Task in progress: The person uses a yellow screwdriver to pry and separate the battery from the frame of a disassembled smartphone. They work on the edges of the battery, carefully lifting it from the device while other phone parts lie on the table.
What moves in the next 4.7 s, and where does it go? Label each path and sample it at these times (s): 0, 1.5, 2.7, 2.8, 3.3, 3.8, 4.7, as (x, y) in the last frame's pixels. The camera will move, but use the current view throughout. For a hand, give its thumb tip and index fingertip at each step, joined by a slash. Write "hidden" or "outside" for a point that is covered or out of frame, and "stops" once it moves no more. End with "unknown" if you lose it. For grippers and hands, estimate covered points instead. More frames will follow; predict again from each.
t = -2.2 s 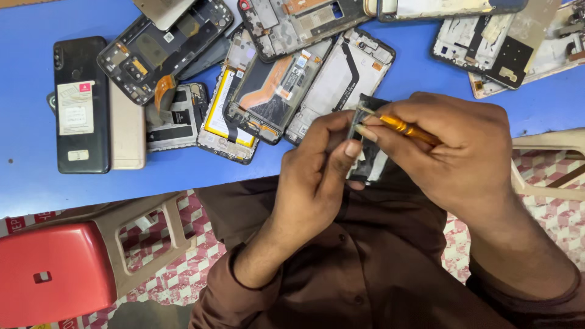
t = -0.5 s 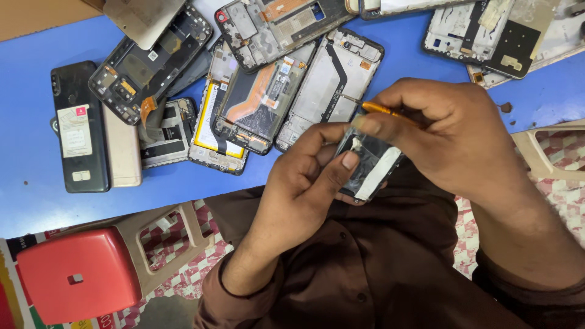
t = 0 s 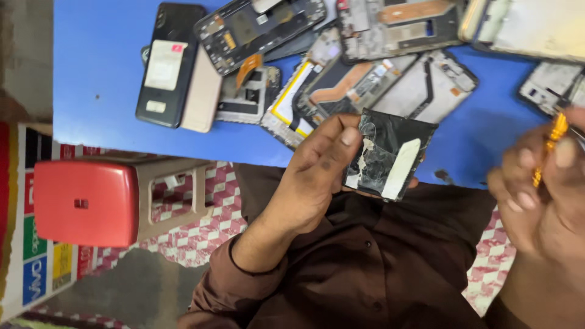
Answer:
yellow screwdriver: (551, 142) (451, 168) (531, 186) (563, 209) outside outside outside
black phone battery: (388, 155) (364, 169) (421, 203) (441, 221) outside outside outside
left hand: (354, 129)/(375, 133) (347, 189)/(343, 148) (404, 200)/(428, 177) (424, 208)/(456, 193) (433, 174)/(449, 156) (417, 168)/(436, 149) (406, 146)/(421, 137)
right hand: (571, 162)/(556, 148) (384, 193)/(420, 133) (447, 212)/(470, 180) (478, 216)/(502, 201) outside outside outside

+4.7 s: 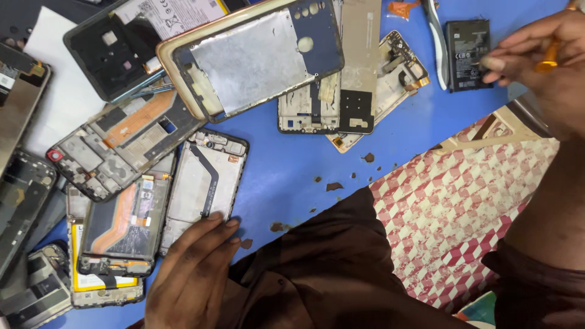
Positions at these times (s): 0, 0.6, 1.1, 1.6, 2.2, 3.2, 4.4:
yellow screwdriver: (554, 46) (497, 70) (514, 53) (541, 55) (418, 99) (241, 240) (342, 75)
black phone battery: (468, 55) (459, 57) (474, 62) (493, 50) (385, 96) hidden hidden
phone frame with yellow-edged battery: (101, 256) (101, 256) (101, 256) (101, 256) (101, 256) (81, 259) hidden
dark phone frame with bent copper strip: (124, 219) (124, 219) (124, 219) (124, 219) (124, 219) (129, 233) (165, 216)
grey phone frame with red camera ring: (126, 144) (126, 144) (126, 144) (126, 144) (126, 144) (126, 144) (152, 150)
gold-rimmed cream phone case: (238, 57) (238, 57) (238, 57) (238, 57) (238, 57) (238, 57) (267, 68)
navy phone frame with silver plate: (256, 60) (256, 60) (256, 60) (256, 60) (256, 60) (256, 60) (286, 64)
left hand: (231, 251)/(234, 238) (230, 251)/(230, 241) (228, 253)/(230, 242) (229, 253)/(231, 241) (226, 260)/(201, 243) (153, 288)/(35, 317) (170, 271)/(50, 229)
right hand: (500, 49)/(503, 41) (465, 91)/(456, 77) (459, 104)/(471, 43) (489, 87)/(494, 52) (372, 125)/(383, 88) (238, 281)/(205, 251) (314, 131)/(297, 71)

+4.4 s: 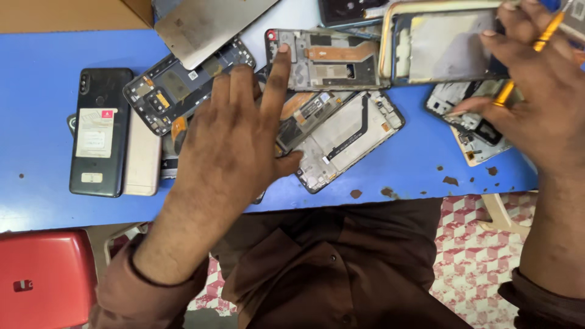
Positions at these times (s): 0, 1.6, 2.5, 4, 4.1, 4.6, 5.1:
yellow screwdriver: (532, 55) (474, 132) (358, 93) (298, 63) (309, 53) outside outside
phone frame with yellow-edged battery: hidden (256, 130) (233, 183) (240, 164) (239, 165) (276, 200) (299, 175)
dark phone frame with bent copper strip: (306, 114) (199, 82) stops
grey phone frame with red camera ring: (324, 60) (234, 42) stops
gold-rimmed cream phone case: (443, 41) (415, 45) stops
navy phone frame with silver plate: (457, 46) (411, 12) stops
left hand: (295, 154)/(280, 55) (271, 186)/(211, 142) (240, 223)/(187, 171) (250, 209)/(198, 157) (251, 209)/(198, 157) (268, 228)/(238, 182) (281, 208)/(263, 157)
right hand: (459, 105)/(498, 37) (409, 134)/(416, 87) (327, 138)/(326, 119) (281, 97)/(290, 87) (288, 93)/(296, 83) outside outside

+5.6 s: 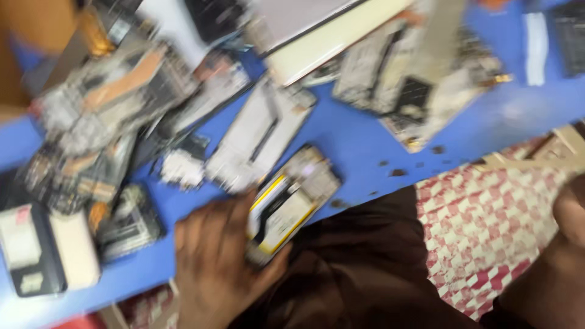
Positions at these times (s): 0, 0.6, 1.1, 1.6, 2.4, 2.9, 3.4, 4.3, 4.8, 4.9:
yellow screwdriver: (507, 77) (379, 171) (377, 171) (379, 178) (389, 172) (363, 198) (388, 181) (388, 186) (369, 205) (366, 206)
phone frame with yellow-edged battery: (289, 203) (277, 193) (284, 191) (286, 189) (283, 189) (281, 189) (280, 197) stops
left hand: (284, 244)/(247, 195) (282, 245)/(233, 188) (281, 234)/(241, 188) (282, 234)/(248, 187) (277, 237)/(249, 186) (275, 239)/(246, 187) (283, 243)/(246, 192) (288, 249)/(252, 198) stops
right hand: (546, 120)/(549, 100) (358, 167)/(363, 146) (349, 171)/(352, 161) (346, 174)/(349, 164) (379, 170)/(354, 167) (340, 184)/(347, 189) (362, 174)/(362, 165) (361, 177)/(361, 173) (353, 188)/(347, 192) (349, 190)/(343, 193)

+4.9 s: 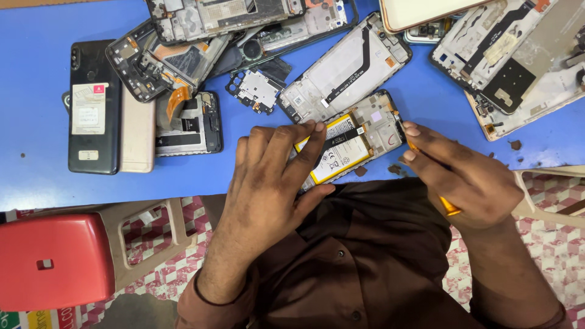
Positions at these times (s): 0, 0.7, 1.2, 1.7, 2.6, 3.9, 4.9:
yellow screwdriver: (428, 169) (412, 164) (456, 154) (451, 157) (465, 162) (438, 174) hidden
phone frame with yellow-edged battery: (344, 142) (344, 142) (347, 142) (346, 143) (344, 146) (375, 138) (372, 138)
left hand: (330, 194)/(322, 130) (328, 193)/(320, 128) (330, 190)/(320, 127) (329, 191)/(320, 127) (317, 202)/(292, 137) (348, 199)/(329, 149) (348, 189)/(331, 148)
right hand: (413, 151)/(409, 151) (401, 159)/(401, 154) (428, 143)/(434, 134) (423, 144)/(429, 136) (467, 168)/(457, 150) (424, 175)/(423, 159) (397, 178)/(384, 151)

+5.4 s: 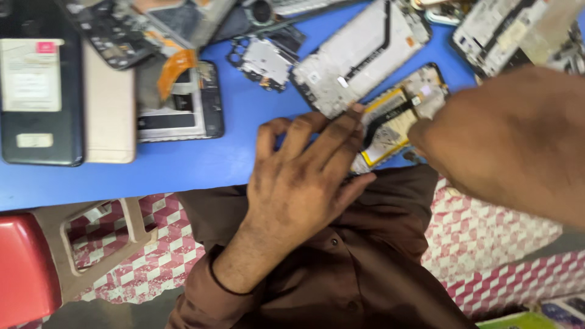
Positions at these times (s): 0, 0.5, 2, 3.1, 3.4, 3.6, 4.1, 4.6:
yellow screwdriver: hidden (425, 159) hidden (400, 170) (396, 168) (394, 166) (393, 173) (392, 177)
phone frame with yellow-edged battery: (395, 121) (399, 121) (412, 122) (408, 121) (403, 118) (399, 113) (398, 118) (404, 119)
left hand: (367, 176)/(355, 131) (367, 180)/(360, 132) (374, 186)/(373, 118) (369, 181)/(368, 109) (364, 176)/(361, 105) (360, 176)/(362, 105) (362, 179)/(363, 108) (365, 178)/(364, 108)
right hand: (451, 149)/(462, 147) (429, 173)/(445, 162) (437, 194)/(438, 183) (436, 190)/(443, 184) (430, 178)/(432, 167) (435, 198)/(423, 172) (396, 185)/(400, 172) (390, 179)/(395, 171)

